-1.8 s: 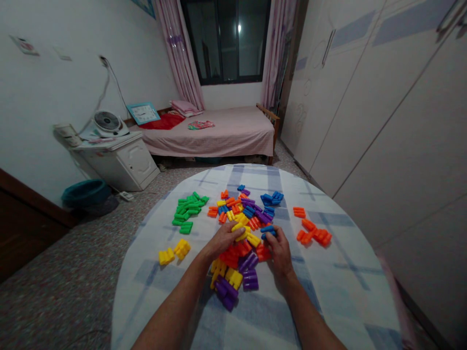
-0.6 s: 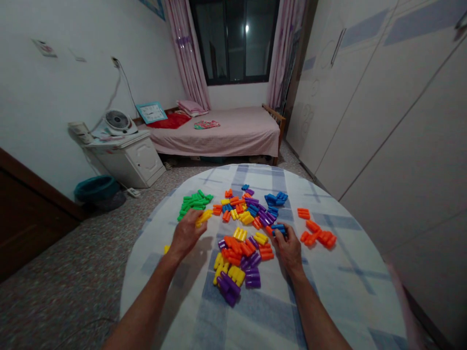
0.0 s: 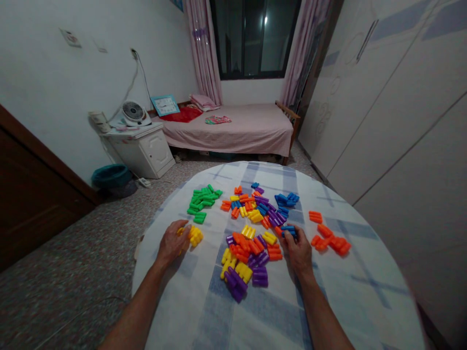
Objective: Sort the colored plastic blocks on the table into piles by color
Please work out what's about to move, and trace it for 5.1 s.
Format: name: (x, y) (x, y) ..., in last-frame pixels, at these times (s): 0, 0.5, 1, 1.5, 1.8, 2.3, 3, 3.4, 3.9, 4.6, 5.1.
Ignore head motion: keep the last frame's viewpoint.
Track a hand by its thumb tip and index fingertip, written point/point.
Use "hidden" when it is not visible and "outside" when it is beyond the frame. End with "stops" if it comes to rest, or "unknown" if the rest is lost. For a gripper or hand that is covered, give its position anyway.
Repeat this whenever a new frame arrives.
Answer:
bunch of yellow plastic blocks: (255, 216) (255, 216) (255, 216) (255, 216) (254, 216) (255, 216) (244, 212) (250, 219) (236, 211) (179, 226) (179, 224)
left hand: (188, 225)/(189, 222) (208, 217)/(204, 223) (237, 230)/(241, 226) (253, 235)/(251, 225) (247, 223)/(249, 217) (254, 220)/(257, 209) (246, 215)/(244, 212) (255, 227)/(252, 216) (236, 218)/(234, 206) (170, 224)/(172, 222) (192, 239)/(212, 229)

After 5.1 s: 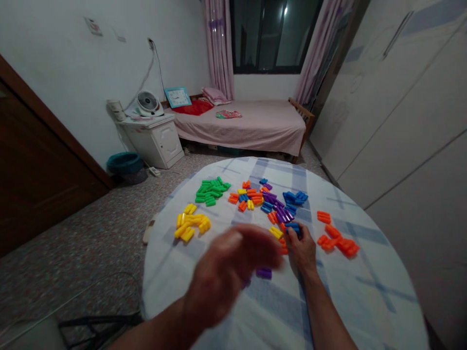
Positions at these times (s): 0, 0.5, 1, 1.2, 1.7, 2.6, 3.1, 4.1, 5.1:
blue plastic block: (293, 227) (294, 228) (311, 231) (318, 232) (313, 229) (310, 200) (305, 199) hidden hidden

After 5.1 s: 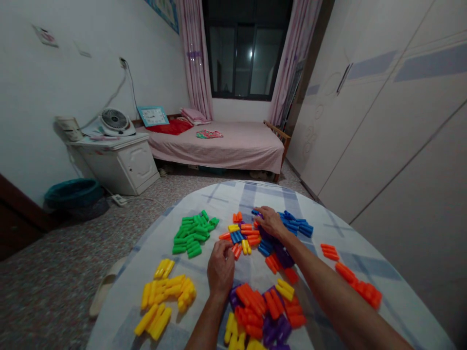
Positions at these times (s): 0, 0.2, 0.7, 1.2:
blue plastic block: (255, 212) (255, 211) (268, 210) (276, 210)
right hand: (257, 217)/(254, 210) (255, 215)/(252, 210) (269, 211)/(267, 210) (238, 239)/(236, 236)

